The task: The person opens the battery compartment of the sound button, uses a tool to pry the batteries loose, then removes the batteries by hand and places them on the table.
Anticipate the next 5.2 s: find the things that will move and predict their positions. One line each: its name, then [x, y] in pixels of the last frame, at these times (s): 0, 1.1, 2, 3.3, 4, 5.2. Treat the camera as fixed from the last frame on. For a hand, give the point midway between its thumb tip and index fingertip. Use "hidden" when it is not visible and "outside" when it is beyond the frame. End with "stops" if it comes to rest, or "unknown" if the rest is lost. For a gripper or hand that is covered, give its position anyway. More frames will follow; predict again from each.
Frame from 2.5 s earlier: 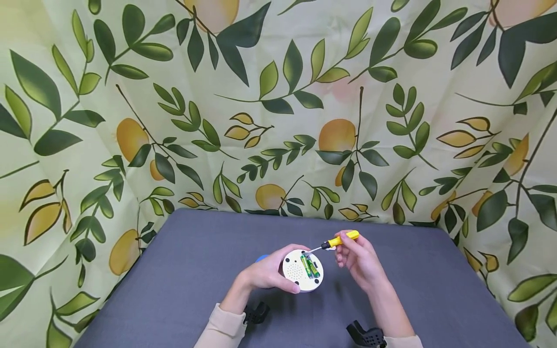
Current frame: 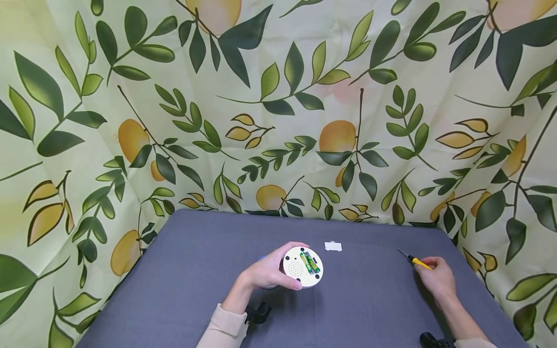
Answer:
green battery: [312, 262] [312, 261] [311, 260] [312, 261] [312, 261] [325, 257]
right hand: [427, 267] [412, 259] [381, 251] [330, 268] [321, 272] [334, 261]

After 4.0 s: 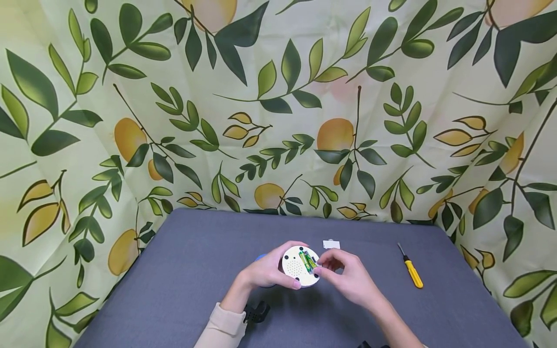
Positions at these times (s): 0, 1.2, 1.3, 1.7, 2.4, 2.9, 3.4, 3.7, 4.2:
green battery: [310, 260] [323, 256] [327, 255] [332, 254] stops
right hand: [318, 271] [332, 259] [334, 259] [340, 257] [342, 252] stops

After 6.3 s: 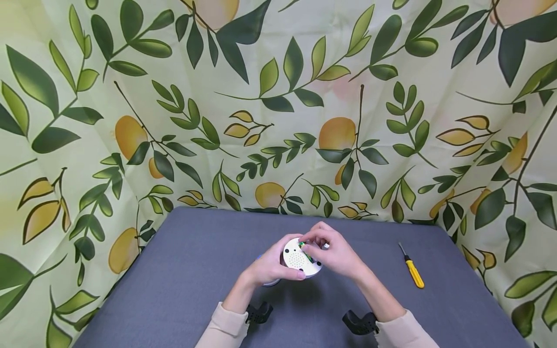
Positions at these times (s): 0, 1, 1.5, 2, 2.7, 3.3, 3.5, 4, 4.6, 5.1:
green battery: [307, 252] [314, 250] [321, 251] [331, 253] [335, 251] stops
right hand: [305, 249] [323, 248] [332, 252] [343, 254] [346, 252] [344, 257] [345, 257] [345, 257] [347, 251] [342, 252]

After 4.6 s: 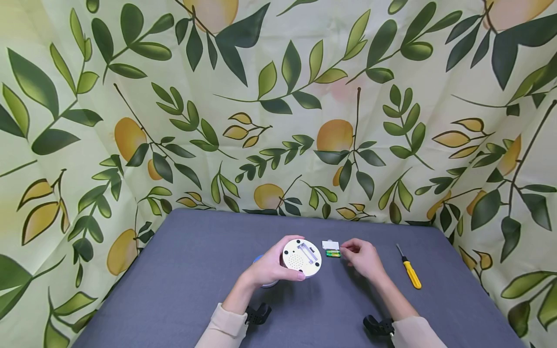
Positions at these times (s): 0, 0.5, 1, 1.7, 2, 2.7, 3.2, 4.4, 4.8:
round white sound button: [302, 258] [303, 254] [307, 251] [319, 253] [329, 255] [352, 255] [360, 263] [365, 268] [365, 268]
left hand: [307, 260] [308, 256] [311, 252] [313, 252] [324, 256] [348, 258] [359, 269] [337, 255] [317, 251]
right hand: [345, 252] [340, 252] [326, 257] [332, 259] [342, 259] [367, 259] [375, 266] [370, 252] [350, 247]

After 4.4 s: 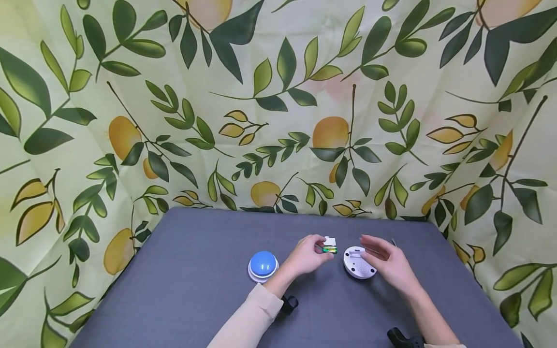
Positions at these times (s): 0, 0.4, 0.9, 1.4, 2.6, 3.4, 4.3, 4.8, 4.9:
blue-topped sound button: [263, 267] [263, 267] [263, 267] [263, 267] [265, 268] [269, 260] [288, 251] [300, 244] [300, 244]
left hand: [333, 251] [314, 247] [288, 249] [266, 256] [259, 269] [263, 262] [283, 252] [295, 249] [297, 250]
right hand: [366, 248] [346, 243] [314, 253] [292, 260] [271, 267] [275, 259] [297, 251] [311, 247] [313, 246]

